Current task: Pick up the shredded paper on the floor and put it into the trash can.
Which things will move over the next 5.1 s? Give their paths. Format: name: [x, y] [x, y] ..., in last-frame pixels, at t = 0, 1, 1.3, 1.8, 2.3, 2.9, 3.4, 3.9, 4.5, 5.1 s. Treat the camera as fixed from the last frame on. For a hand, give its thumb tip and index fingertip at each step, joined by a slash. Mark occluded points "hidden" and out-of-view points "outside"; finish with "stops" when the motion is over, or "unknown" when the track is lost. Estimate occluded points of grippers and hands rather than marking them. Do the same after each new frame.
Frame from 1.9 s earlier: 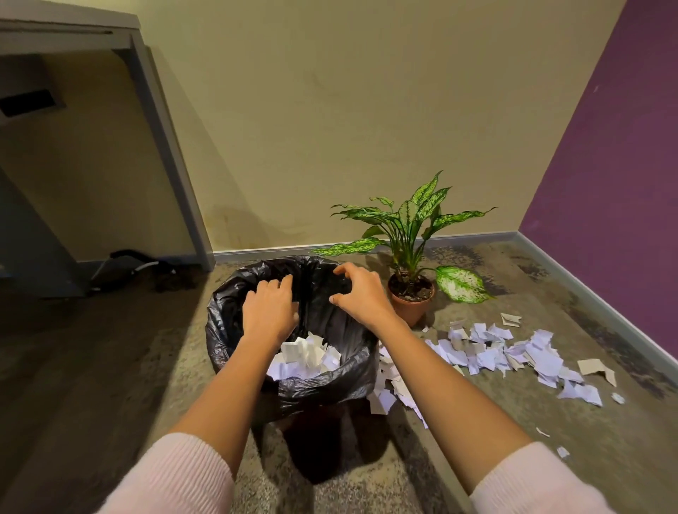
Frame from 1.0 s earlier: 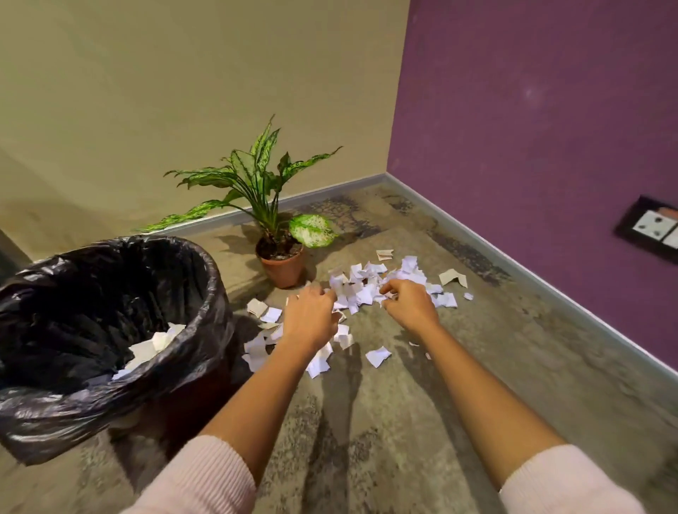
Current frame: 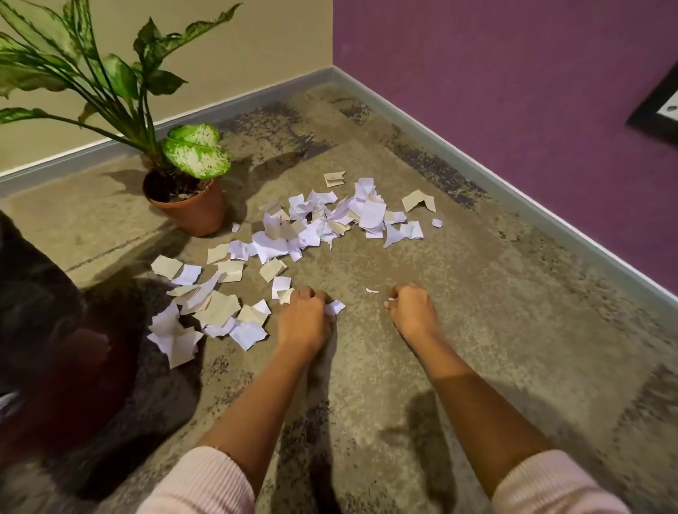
handful of white and beige paper scraps: [242, 318] [250, 310] [258, 312] [265, 315] [269, 323] [265, 325] [227, 262] [38, 176] outside outside
left hand: [328, 308]/[326, 299] [273, 323]/[269, 313] [254, 328]/[226, 298] [256, 335]/[243, 289] [247, 335]/[248, 320] [217, 346]/[229, 329] [157, 281]/[173, 258] outside outside outside
right hand: [389, 302]/[392, 300] [307, 296]/[306, 294] [275, 313]/[266, 277] [281, 309]/[254, 280] [274, 319]/[262, 314] [313, 320]/[303, 326] [249, 262]/[240, 267] [31, 196]/[17, 180] outside outside

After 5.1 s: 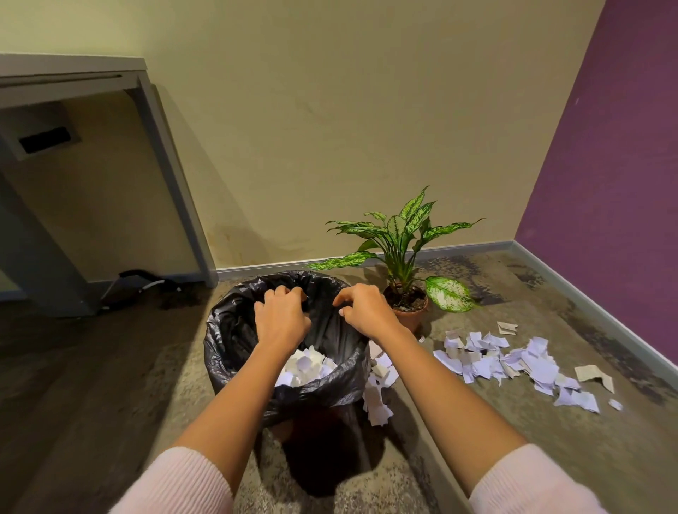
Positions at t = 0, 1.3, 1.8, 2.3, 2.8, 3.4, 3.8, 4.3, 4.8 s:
handful of beige and white paper scraps: [379, 387] [379, 387] [385, 374] [380, 383] [389, 392] [413, 431] [437, 409] [434, 331] [346, 287]
left hand: [303, 311]/[300, 294] [393, 436]/[385, 403] [387, 424]/[371, 374] [384, 429]/[366, 385] [384, 412]/[381, 408] [400, 437]/[402, 444] [408, 411]/[413, 412] [412, 330]/[415, 325] [327, 295]/[329, 287]
right hand: [345, 309]/[334, 307] [422, 421]/[415, 410] [402, 390]/[393, 360] [395, 386]/[365, 355] [404, 389]/[390, 387] [445, 433]/[425, 420] [464, 421]/[452, 407] [462, 342]/[442, 334] [368, 296]/[353, 286]

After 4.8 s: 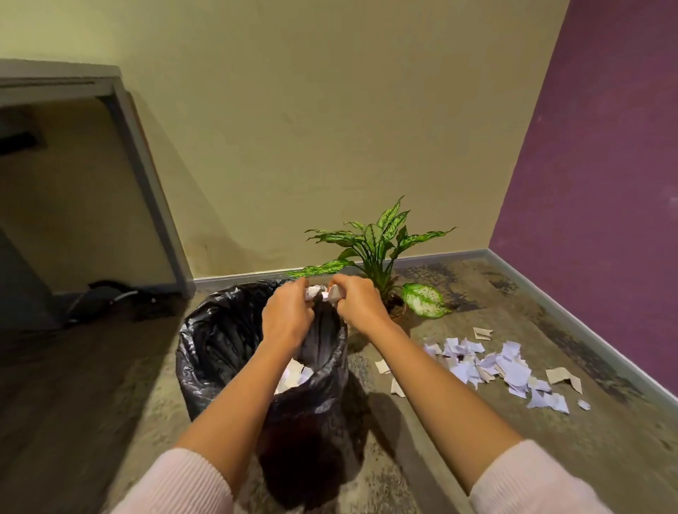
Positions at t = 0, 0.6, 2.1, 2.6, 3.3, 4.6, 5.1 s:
handful of beige and white paper scraps: [323, 294] [281, 330] [276, 370] [276, 370] [276, 370] hidden hidden
large handful of white paper scraps: [458, 359] [458, 359] [458, 359] [458, 359] [458, 359] [440, 359] [446, 378]
left hand: [304, 302]/[306, 294] [261, 327]/[256, 311] [389, 403]/[389, 389] [363, 448]/[356, 437] [370, 429]/[367, 426] [421, 401]/[394, 352] [437, 409]/[419, 360]
right hand: [344, 302]/[330, 293] [304, 323]/[292, 296] [452, 399]/[438, 381] [426, 434]/[417, 421] [433, 433]/[424, 422] [405, 370]/[397, 349] [431, 389]/[425, 366]

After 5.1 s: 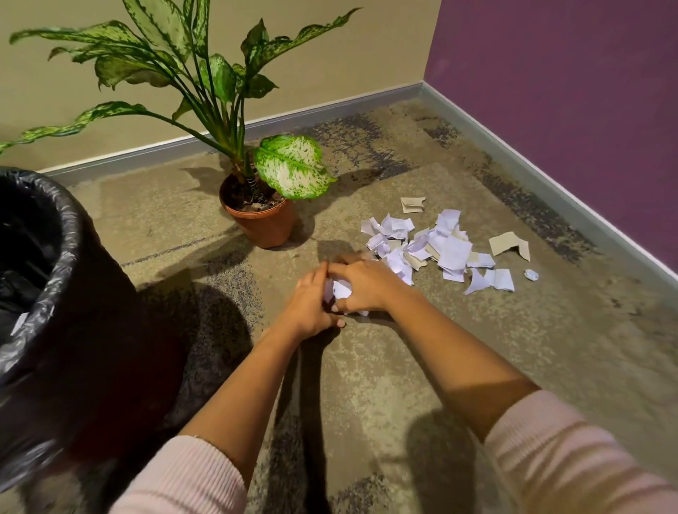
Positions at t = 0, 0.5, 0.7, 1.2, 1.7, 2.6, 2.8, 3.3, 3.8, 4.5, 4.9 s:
large handful of white paper scraps: [355, 284] [378, 277] [373, 282] [381, 315] [382, 347] [393, 349] [389, 365] [383, 370] [326, 307] outside outside
left hand: [349, 324]/[323, 260] [374, 325]/[345, 262] [375, 327]/[346, 260] [365, 330]/[361, 286] [377, 383]/[338, 305] [381, 378]/[368, 335] [352, 374]/[358, 361] [330, 384]/[334, 370] [275, 328]/[266, 302] outside outside
right hand: [339, 300]/[331, 268] [363, 262]/[357, 218] [362, 270]/[352, 237] [362, 308]/[358, 285] [362, 341]/[364, 288] [379, 369]/[375, 332] [395, 365]/[381, 350] [407, 357]/[398, 349] [356, 290]/[330, 292] outside outside

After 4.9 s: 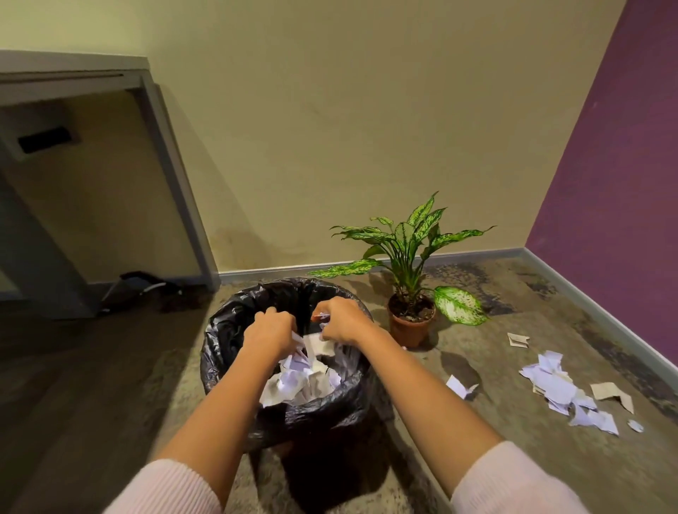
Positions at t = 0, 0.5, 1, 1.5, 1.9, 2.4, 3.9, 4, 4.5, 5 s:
large handful of white paper scraps: [309, 350] [310, 376] stops
small bunch of leftover paper scraps: outside outside outside outside outside [534, 431] outside outside [529, 499] [449, 356]
left hand: [291, 348]/[292, 327] [312, 320]/[314, 303] [432, 345]/[434, 331] [427, 401]/[427, 383] [426, 388]/[418, 364] [430, 372]/[405, 351] outside outside [474, 477]/[481, 474] [413, 353]/[419, 349]
right hand: [327, 330]/[315, 318] [335, 316]/[332, 297] [448, 347]/[439, 338] [479, 411]/[468, 398] [455, 405]/[449, 378] [449, 401]/[436, 382] outside/[543, 509] outside [542, 508]/[529, 503] [441, 350]/[432, 346]

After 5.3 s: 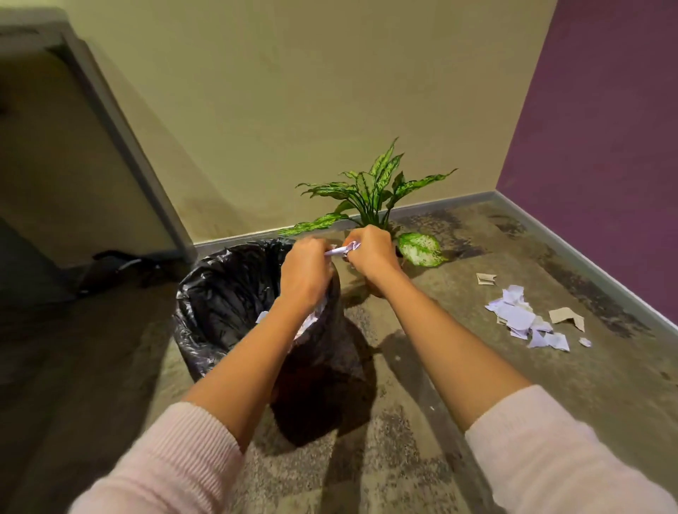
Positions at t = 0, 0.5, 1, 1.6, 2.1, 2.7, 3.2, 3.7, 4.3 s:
small bunch of leftover paper scraps: [341, 249] [281, 285] [293, 324] [293, 324] [293, 324] hidden hidden hidden hidden
left hand: [317, 262]/[324, 262] [274, 291]/[275, 278] [286, 270]/[292, 259] [417, 338]/[418, 333] [427, 408]/[434, 403] [440, 397]/[435, 393] [478, 355]/[471, 351] [491, 353]/[477, 348] [509, 325]/[495, 318]
right hand: [348, 250]/[341, 250] [285, 293]/[281, 272] [312, 261]/[306, 256] [451, 328]/[442, 327] [497, 411]/[483, 410] [498, 414]/[489, 415] [525, 374]/[530, 359] [525, 370]/[539, 346] [540, 356]/[560, 310]

